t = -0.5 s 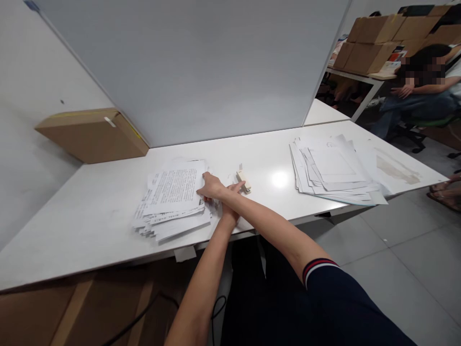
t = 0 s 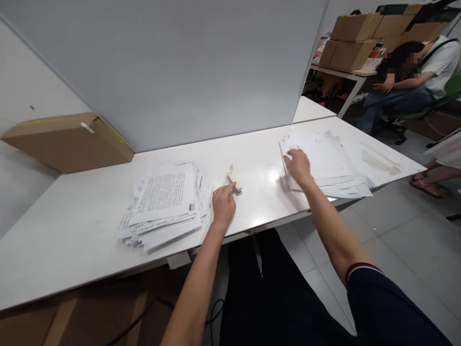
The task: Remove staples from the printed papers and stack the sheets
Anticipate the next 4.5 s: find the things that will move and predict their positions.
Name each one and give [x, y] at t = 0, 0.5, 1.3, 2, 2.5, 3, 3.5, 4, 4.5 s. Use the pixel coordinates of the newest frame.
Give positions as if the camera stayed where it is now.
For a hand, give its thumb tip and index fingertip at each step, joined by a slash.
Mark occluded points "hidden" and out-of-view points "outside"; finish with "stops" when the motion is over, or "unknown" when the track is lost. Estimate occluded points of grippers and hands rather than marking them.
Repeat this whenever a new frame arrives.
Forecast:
thin set of white sheets with large print: [319, 159] [321, 157] [246, 186] [253, 186] [241, 192] [249, 169] [244, 174] [255, 182] [257, 187]
left hand: [228, 195]/[235, 183] [228, 194]/[236, 182] [225, 183]/[229, 183] [225, 184]/[225, 190] [224, 184]/[226, 188] unknown
right hand: [284, 157]/[285, 156] [313, 168]/[314, 168] [267, 187]/[280, 194] [283, 171]/[286, 178] [259, 184]/[262, 185] [267, 176]/[266, 175] [262, 182]/[261, 181] [279, 172]/[279, 177] [279, 180]/[279, 186]

